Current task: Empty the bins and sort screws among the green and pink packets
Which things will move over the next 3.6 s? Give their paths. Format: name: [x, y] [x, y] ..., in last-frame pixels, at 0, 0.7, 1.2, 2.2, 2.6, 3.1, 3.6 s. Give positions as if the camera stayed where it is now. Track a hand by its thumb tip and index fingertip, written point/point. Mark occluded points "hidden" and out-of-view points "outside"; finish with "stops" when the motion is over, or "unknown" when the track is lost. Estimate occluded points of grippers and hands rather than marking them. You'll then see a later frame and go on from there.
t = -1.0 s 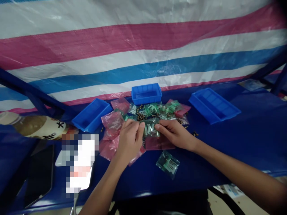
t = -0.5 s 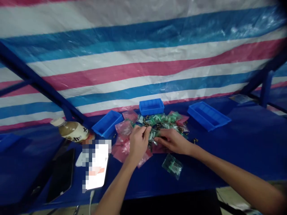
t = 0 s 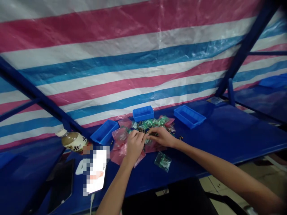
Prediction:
clear green packet of screws: [147, 139] [184, 115] stops
green packet of screws: hidden hidden [160, 127] [149, 134] [148, 133] [150, 134] [149, 137]
left hand: [146, 135]/[145, 139] [146, 134]/[146, 135] [144, 133]/[144, 133] [146, 132]/[146, 136] [146, 132]/[146, 133] [149, 134]/[146, 128] [145, 137]/[150, 135]
right hand: [147, 137]/[147, 137] [185, 105]/[187, 103] [161, 125]/[158, 121] [151, 131]/[150, 131] [152, 135]/[155, 138] [151, 138]/[155, 141] [155, 138]/[150, 136]

